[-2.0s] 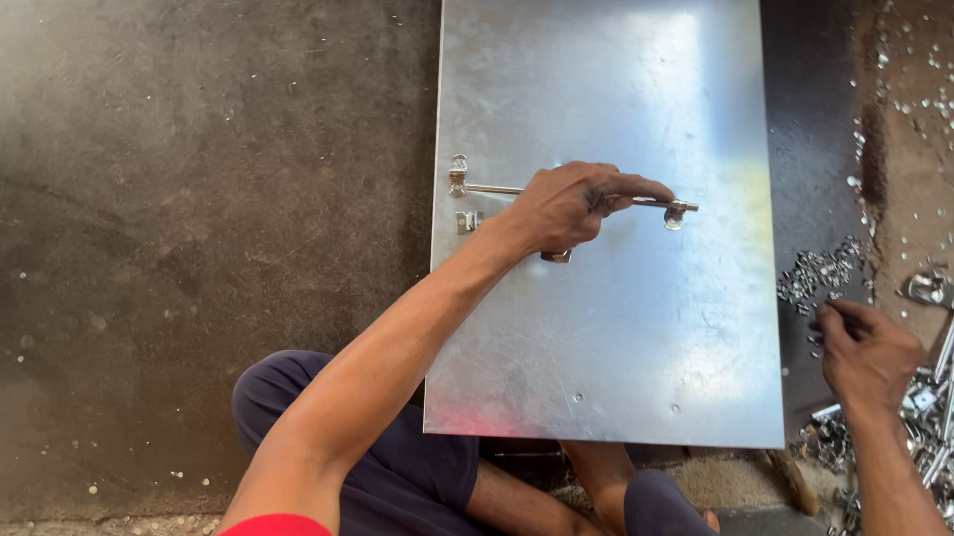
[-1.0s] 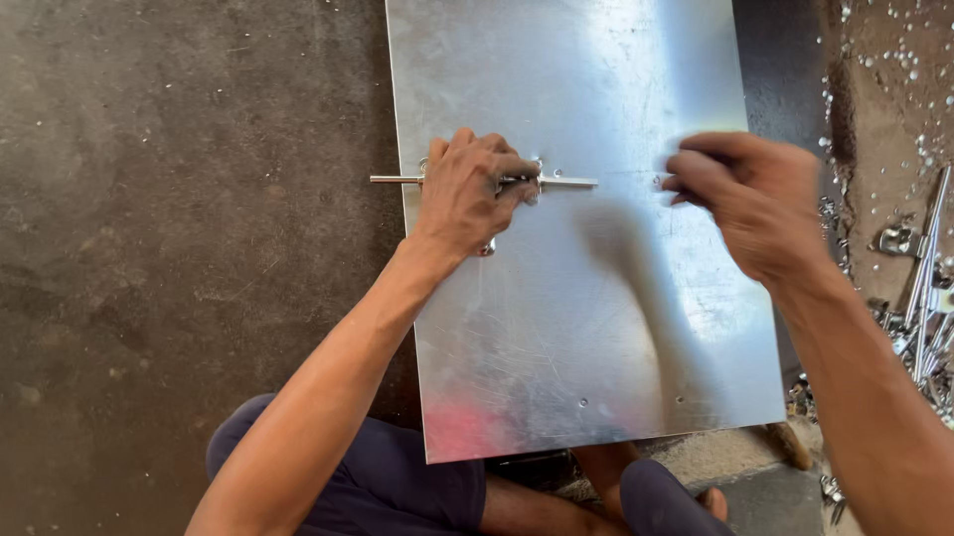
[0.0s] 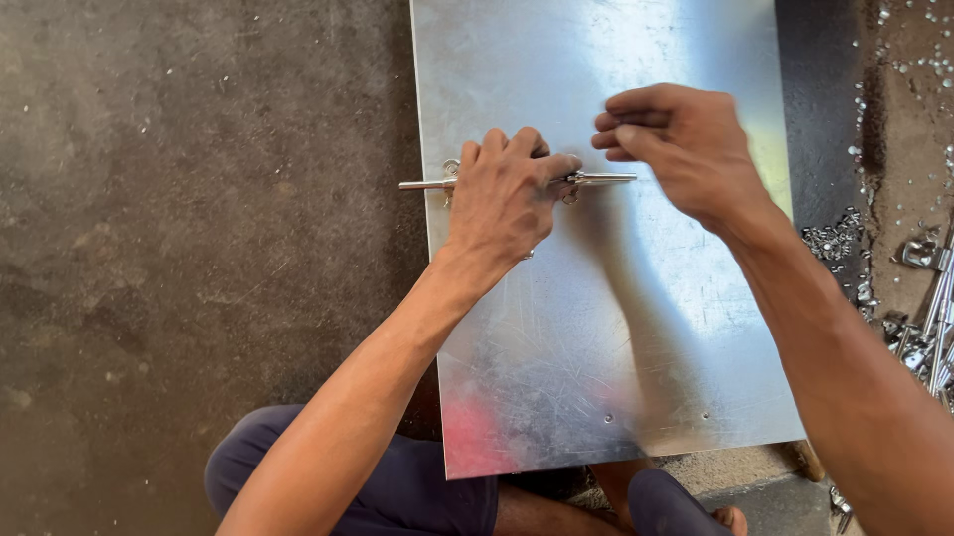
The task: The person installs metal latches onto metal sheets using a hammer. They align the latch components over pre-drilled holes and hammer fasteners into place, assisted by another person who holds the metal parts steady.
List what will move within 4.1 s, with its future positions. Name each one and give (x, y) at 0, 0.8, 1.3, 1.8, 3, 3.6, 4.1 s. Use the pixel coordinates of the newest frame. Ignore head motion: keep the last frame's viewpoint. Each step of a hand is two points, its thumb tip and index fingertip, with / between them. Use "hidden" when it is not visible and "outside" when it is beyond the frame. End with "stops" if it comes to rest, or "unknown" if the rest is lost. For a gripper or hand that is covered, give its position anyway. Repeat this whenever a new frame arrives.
metal door panel: (604, 191) (604, 191) (604, 191) (604, 191) (604, 191) (623, 170) (568, 194)
latch rod with hasp: (516, 182) (514, 184) (513, 177) (527, 179) (497, 178) stops
small latch guide bracket: (571, 183) (574, 183) (571, 173) (624, 168) (819, 405) (666, 410) (574, 421)
left hand: (562, 182)/(574, 167) (566, 182)/(573, 175) (549, 182)/(557, 151) (517, 179)/(543, 174) (852, 428)/(836, 418) (653, 429)/(650, 420) (559, 432)/(555, 425)
right hand: (615, 127)/(607, 105) (628, 197)/(613, 187) (590, 185)/(574, 158) (636, 162)/(628, 158) (837, 391)/(798, 396) (795, 381)/(765, 366) (689, 319)/(702, 302)

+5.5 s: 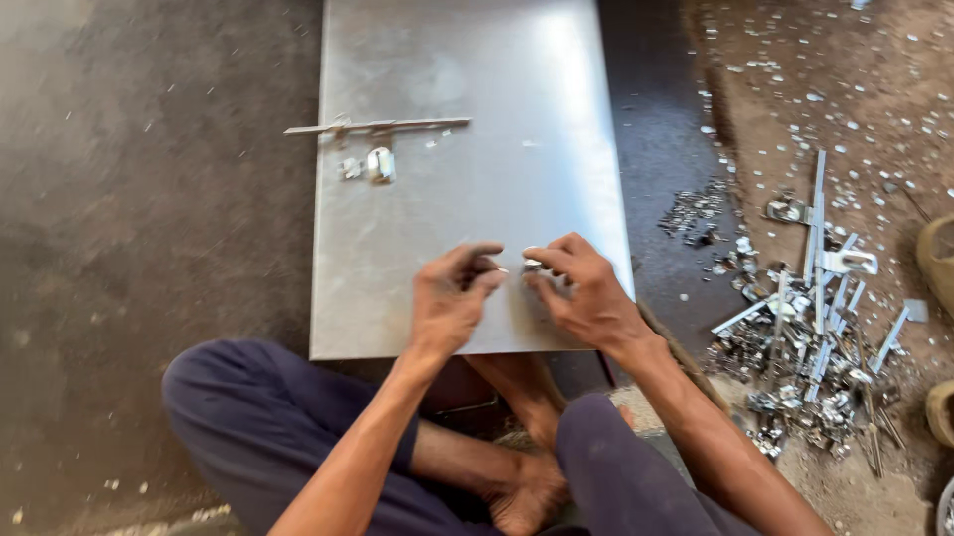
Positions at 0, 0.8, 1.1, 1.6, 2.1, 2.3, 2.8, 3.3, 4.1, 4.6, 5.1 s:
metal door panel: (465, 149) (465, 149) (465, 149) (465, 149) (465, 149) (465, 149) (465, 149) (465, 149) (465, 149) (495, 144) outside
latch rod with hasp: (379, 128) (379, 128) (379, 128) (379, 128) (379, 128) (379, 128) (403, 126) (397, 127) (382, 121) (382, 115) outside
small latch guide bracket: (534, 270) (538, 265) (534, 261) (517, 262) (512, 260) (510, 181) (496, 128) (466, 125) (446, 124) (458, 117) hidden
left hand: (503, 268)/(501, 247) (535, 267)/(537, 253) (524, 267)/(533, 246) (498, 276)/(493, 237) (491, 259)/(491, 226) (449, 138)/(447, 96) (451, 124)/(453, 121) (466, 138)/(443, 124) (360, 116)/(319, 98) (363, 201)/(386, 156) (449, 267)/outside
right hand: (532, 274)/(525, 253) (553, 278)/(559, 270) (541, 280)/(544, 267) (541, 267)/(536, 252) (526, 259)/(523, 248) (529, 171)/(523, 165) (501, 110)/(496, 106) (470, 109)/(470, 105) (442, 123)/(443, 105) (459, 123)/(458, 103) outside

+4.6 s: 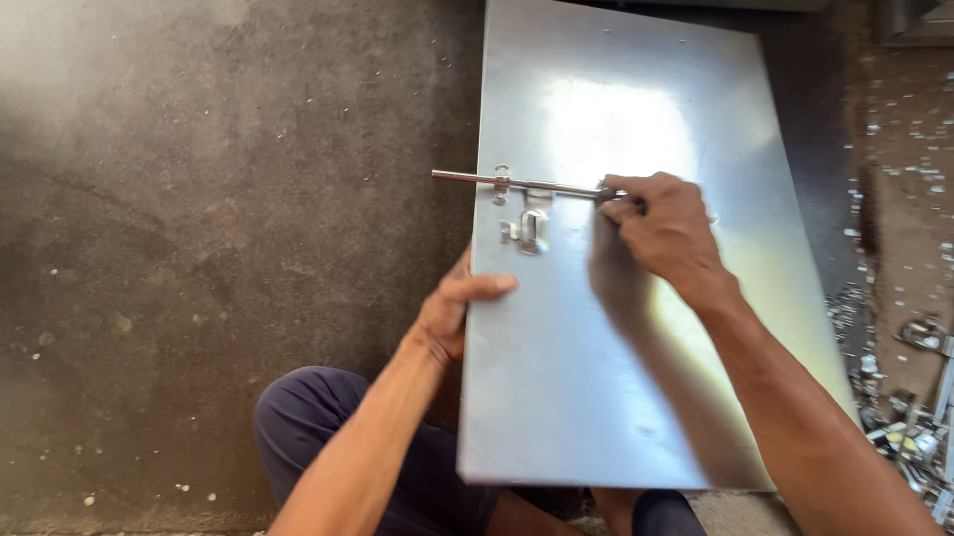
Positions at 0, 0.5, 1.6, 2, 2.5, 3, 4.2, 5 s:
metal door panel: (641, 231) outside (569, 219) (538, 174) (533, 203) (530, 215) (563, 227) (567, 210)
latch rod with hasp: (537, 188) hidden (634, 391) (601, 373) (560, 352) (574, 394) stops
ball-peen hammer: (782, 452) (782, 452) (782, 452) (782, 452) (782, 452) (766, 455) (660, 314) (645, 329)
left hand: (511, 282)/(520, 221) outside (524, 290)/(549, 275) (486, 222)/(522, 207) (492, 237)/(530, 225) (503, 283)/(537, 273) (507, 274)/(542, 264) (515, 273)/(550, 266)
right hand: (607, 203)/(607, 179) outside (659, 309)/(616, 287) (555, 357)/(604, 273) (616, 327)/(638, 299) (784, 507)/(797, 488) (675, 381)/(674, 395) (607, 379)/(616, 357)

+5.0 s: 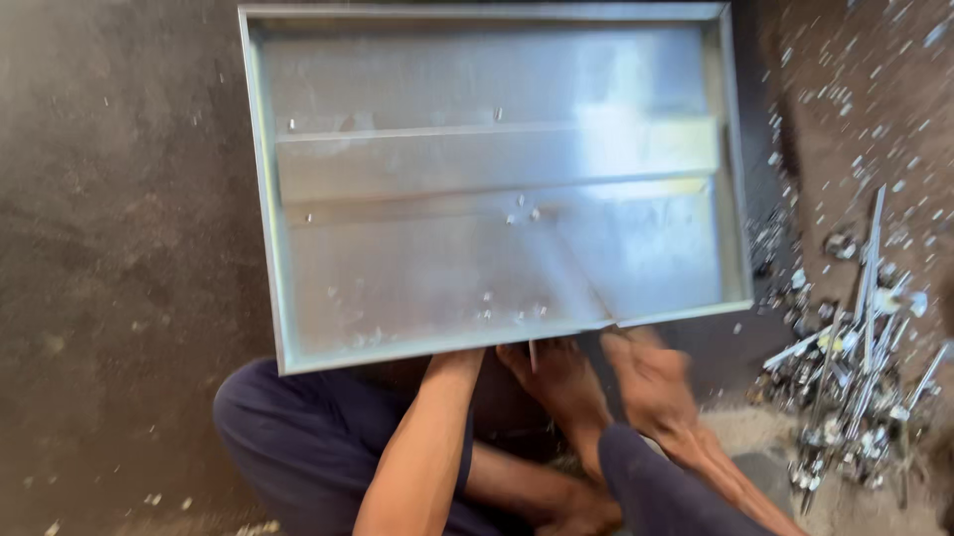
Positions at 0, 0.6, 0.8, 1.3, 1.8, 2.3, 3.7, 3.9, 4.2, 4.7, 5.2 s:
metal door panel: (504, 182) (533, 196) (531, 192) (552, 189) (561, 180) (545, 177) (545, 177) (473, 207) (276, 243) outside outside
latch rod with hasp: (534, 357) (580, 367) (586, 362) (595, 362) (588, 355) (576, 344) (576, 344) (560, 346) hidden hidden hidden
ball-peen hammer: (584, 283) (721, 252) (720, 243) (733, 248) (732, 248) (606, 259) (699, 373) (679, 374) (658, 425) stops
left hand: (459, 248)/(493, 238) (486, 261)/(519, 252) (489, 260)/(522, 250) (495, 264)/(526, 252) (491, 288)/(522, 274) (532, 305)/(575, 252) (525, 339)/(561, 274) (504, 331)/(520, 294) (208, 406)/(177, 356) outside outside
right hand: (557, 341)/(565, 320) (700, 328)/(720, 328) (708, 320)/(720, 323) (717, 325)/(728, 321) (703, 320)/(717, 319) (647, 325)/(652, 350) (712, 430)/(707, 435) (695, 414)/(705, 418) (523, 363)/(534, 350) (65, 475)/(60, 452) (175, 465)/(155, 479)

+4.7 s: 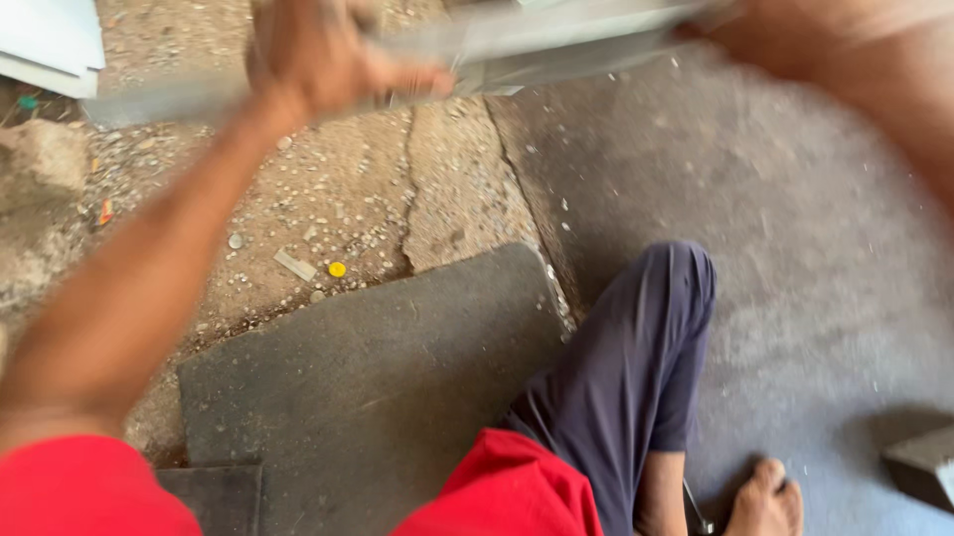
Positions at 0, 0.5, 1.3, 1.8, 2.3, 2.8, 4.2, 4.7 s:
metal door panel: (462, 60) (386, 125) hidden hidden hidden (529, 91) (529, 91) hidden
metal door panel: hidden hidden outside outside outside outside (830, 353) (789, 349)
left hand: (438, 74)/(403, 49) (401, 240)/(379, 237) outside outside outside outside (677, 309)/(684, 302) (728, 506)/(727, 501)
right hand: (642, 153)/(646, 142) (541, 192)/(523, 178) outside outside outside outside (775, 533)/(764, 532) outside

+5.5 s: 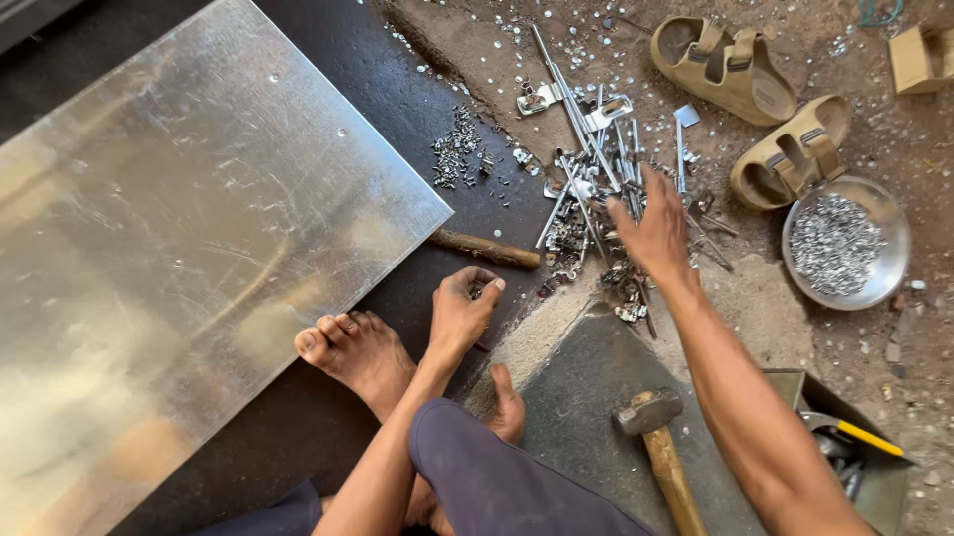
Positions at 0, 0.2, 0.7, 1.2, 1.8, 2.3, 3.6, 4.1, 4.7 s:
ball-peen hammer: (480, 247) (480, 247) (480, 247) (480, 247) (540, 301) (545, 310) (540, 323) (540, 323) hidden
handful of small latch brackets: (477, 287) (474, 296) (467, 295) (455, 268) (459, 272) (465, 279) (276, 283) (173, 327) (200, 334)
latch rod with hasp: hidden hidden hidden hidden hidden hidden (376, 213) (297, 245) (264, 231)
left hand: (500, 283)/(495, 285) (495, 286)/(492, 286) (485, 289)/(483, 290) (444, 281)/(439, 253) (457, 275)/(459, 265) (467, 279)/(470, 266) (232, 234)/(274, 249) (160, 334)/(104, 309) (223, 344)/(205, 338)
right hand: (608, 208)/(636, 180) (579, 250)/(605, 208) (568, 183)/(570, 167) (477, 278)/(480, 257) (557, 342)/(556, 332) (569, 355)/(569, 335) (339, 256)/(334, 225) (310, 237)/(333, 249) (288, 271)/(296, 278)

